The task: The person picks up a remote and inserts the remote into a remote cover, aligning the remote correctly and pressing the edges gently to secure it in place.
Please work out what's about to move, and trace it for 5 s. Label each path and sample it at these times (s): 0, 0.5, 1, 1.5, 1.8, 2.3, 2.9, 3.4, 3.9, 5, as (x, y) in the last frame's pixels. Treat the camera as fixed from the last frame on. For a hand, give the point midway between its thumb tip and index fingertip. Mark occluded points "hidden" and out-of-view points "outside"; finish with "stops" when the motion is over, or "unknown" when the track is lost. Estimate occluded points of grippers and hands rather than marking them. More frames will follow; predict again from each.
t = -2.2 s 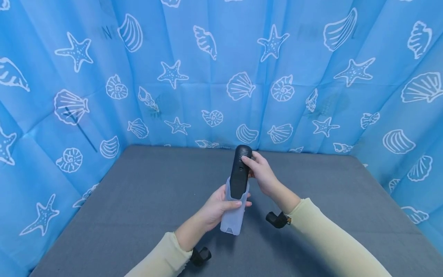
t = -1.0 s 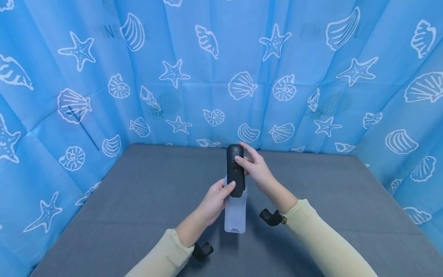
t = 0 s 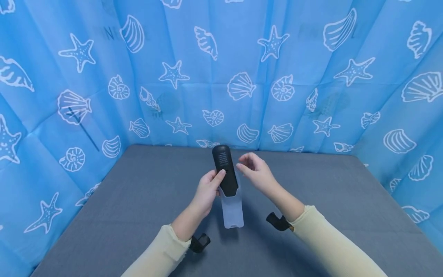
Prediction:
black remote control: (226, 173) (228, 173) (227, 174) (231, 179) (230, 182) (224, 176) (225, 179) (225, 179) (222, 182) (222, 180)
left hand: (231, 172) (230, 172) (231, 175) (227, 172) (229, 171) (229, 172) (230, 173) (231, 176) (230, 169) (226, 165)
right hand: (241, 164) (242, 183) (240, 173) (240, 160) (238, 163) (241, 184) (240, 191) (241, 186) (237, 187) (237, 184)

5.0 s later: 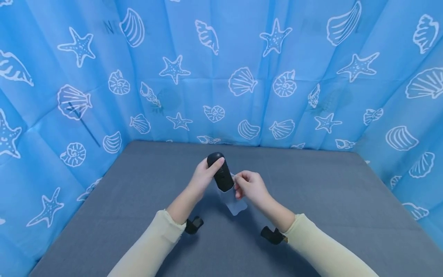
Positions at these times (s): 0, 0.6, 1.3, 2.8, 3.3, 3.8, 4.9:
black remote control: (222, 177) (226, 170) (229, 171) (224, 178) (224, 180) (226, 186) (226, 185)
left hand: (227, 161) (224, 167) (227, 169) (230, 167) (232, 171) stops
right hand: (237, 181) (241, 175) (239, 158) (239, 182) (239, 182) (236, 164) (233, 169)

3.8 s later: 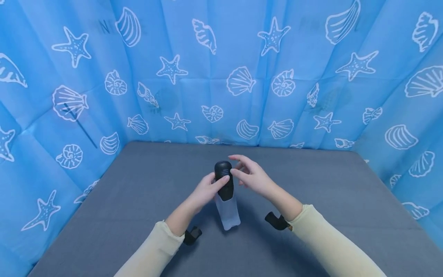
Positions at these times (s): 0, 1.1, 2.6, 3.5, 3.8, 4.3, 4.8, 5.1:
black remote control: (225, 187) (225, 186) (220, 187) (221, 184) (224, 180) stops
translucent silicone remote cover: (226, 205) (229, 203) (223, 200) (224, 197) (226, 192) (230, 192) stops
left hand: (231, 175) (230, 173) (227, 175) (220, 171) (220, 172) (223, 179) stops
right hand: (234, 165) (231, 169) (235, 188) (232, 184) (235, 181) (237, 169) (233, 163) (231, 163)

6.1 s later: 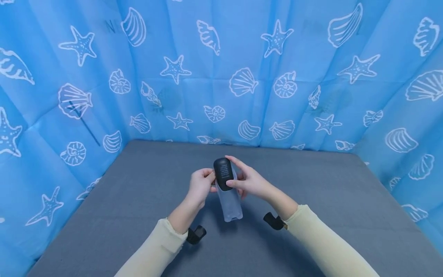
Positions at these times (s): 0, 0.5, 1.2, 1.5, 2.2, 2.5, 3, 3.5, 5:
black remote control: (226, 185) (226, 188) (225, 187) (225, 184) (224, 186) (224, 186) (223, 186) (223, 188) (221, 193)
translucent silicone remote cover: (229, 197) (228, 198) (226, 195) (225, 191) (226, 195) (227, 194) (225, 196) (224, 198) (219, 204)
left hand: (221, 172) (222, 171) (221, 170) (221, 166) (227, 170) (227, 170) (226, 170) (228, 171) (235, 178)
right hand: (231, 169) (231, 171) (233, 171) (233, 168) (235, 170) (238, 171) (234, 177) (237, 181) (238, 183)

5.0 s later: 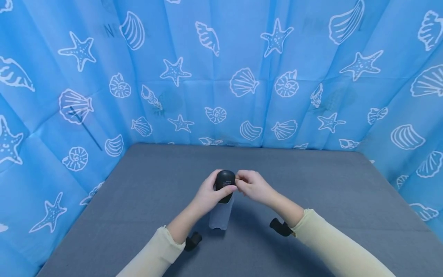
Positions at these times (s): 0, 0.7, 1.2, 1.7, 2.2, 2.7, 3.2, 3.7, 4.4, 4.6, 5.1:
black remote control: (223, 195) (223, 189) (223, 187) (220, 202) (220, 203) (224, 189) (222, 195) (223, 188) (227, 177) (229, 173) (229, 179)
translucent silicone remote cover: (221, 207) (213, 217) (216, 215) (218, 213) (215, 213) (208, 219) (218, 205) (225, 195) (229, 183) (230, 179) (230, 184)
left hand: (238, 180) (238, 179) (238, 181) (235, 177) (238, 185) (237, 184) (237, 178) (229, 166) (216, 155) (218, 158) (219, 161)
right hand: (240, 185) (244, 182) (242, 186) (241, 189) (244, 183) (242, 183) (239, 176) (234, 186) (231, 182) stops

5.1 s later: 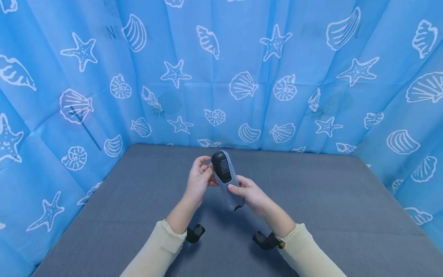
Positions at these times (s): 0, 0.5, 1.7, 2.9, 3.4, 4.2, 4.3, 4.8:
black remote control: (227, 180) (228, 181) (229, 189) (228, 190) (230, 190) (234, 193) (234, 193) (236, 189)
translucent silicone remote cover: (228, 185) (230, 187) (231, 193) (231, 193) (232, 195) (236, 197) stops
left hand: (217, 162) (221, 165) (221, 175) (219, 178) (220, 180) (223, 182) (223, 182) (219, 177)
right hand: (230, 183) (231, 186) (234, 193) (233, 195) (232, 190) (232, 184) stops

